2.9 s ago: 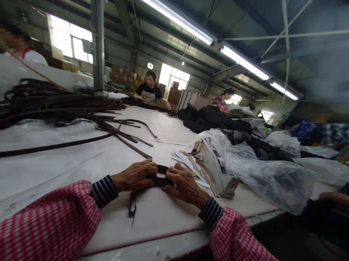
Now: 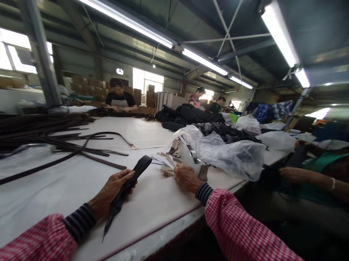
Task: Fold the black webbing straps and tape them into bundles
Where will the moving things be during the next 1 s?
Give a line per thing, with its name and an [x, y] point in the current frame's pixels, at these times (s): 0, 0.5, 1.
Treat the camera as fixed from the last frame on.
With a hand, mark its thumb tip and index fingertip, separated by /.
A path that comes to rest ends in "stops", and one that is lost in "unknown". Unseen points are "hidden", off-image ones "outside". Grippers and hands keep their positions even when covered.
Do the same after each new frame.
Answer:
white paper strip: [170, 169] [155, 177] [137, 171]
left hand: [139, 173]/[135, 178] [141, 173]/[144, 178] [137, 170]/[139, 172]
right hand: [177, 176]/[175, 177] [153, 181]/[151, 174] [147, 194]/[149, 180]

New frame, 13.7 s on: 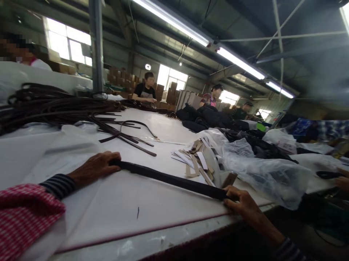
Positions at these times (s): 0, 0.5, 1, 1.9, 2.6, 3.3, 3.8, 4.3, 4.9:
black webbing strap with clips: [170, 180] [158, 177] [172, 186] [168, 190] [175, 184] [186, 186] [181, 189] [163, 187] [166, 182]
right hand: [227, 201]/[232, 205] [224, 201]/[222, 192] [224, 202]/[218, 197] [224, 203]/[221, 205] [226, 204]/[220, 196] [227, 206]/[216, 190] [191, 222]/[179, 208] [167, 203]/[161, 191] [172, 195]/[170, 175]

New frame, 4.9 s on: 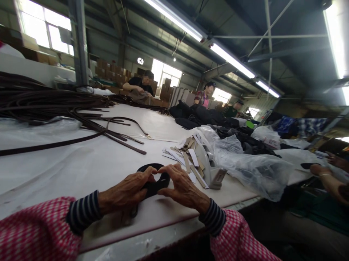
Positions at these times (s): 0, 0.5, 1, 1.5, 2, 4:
black webbing strap with clips: [153, 181] [154, 179] [160, 184] [164, 191] [167, 192] [163, 185]
left hand: [147, 192]/[159, 175] [145, 186]/[148, 183] [149, 194]/[155, 190] [158, 194]/[160, 187] [157, 190]/[162, 188] [154, 194]/[161, 168]
right hand: [159, 194]/[158, 174] [160, 187]/[162, 181] [164, 195]/[171, 194] [169, 199]/[174, 200] [170, 198]/[175, 196] [172, 193]/[175, 192]

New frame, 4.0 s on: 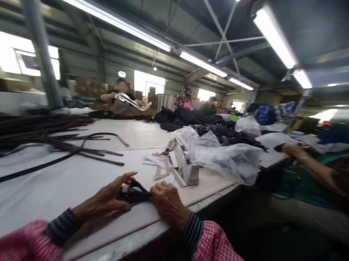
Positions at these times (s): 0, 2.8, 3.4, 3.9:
black webbing strap with clips: [136, 194] [141, 175] [130, 173] [141, 187]
white paper strip: hidden [188, 204] [140, 187] [140, 185]
left hand: [126, 205]/[134, 177] [142, 177]/[138, 189] [133, 174]/[133, 177] [136, 191]/[139, 189]
right hand: [148, 200]/[151, 198] [184, 188]/[185, 194] [139, 192]/[145, 184] [143, 194]/[142, 195]

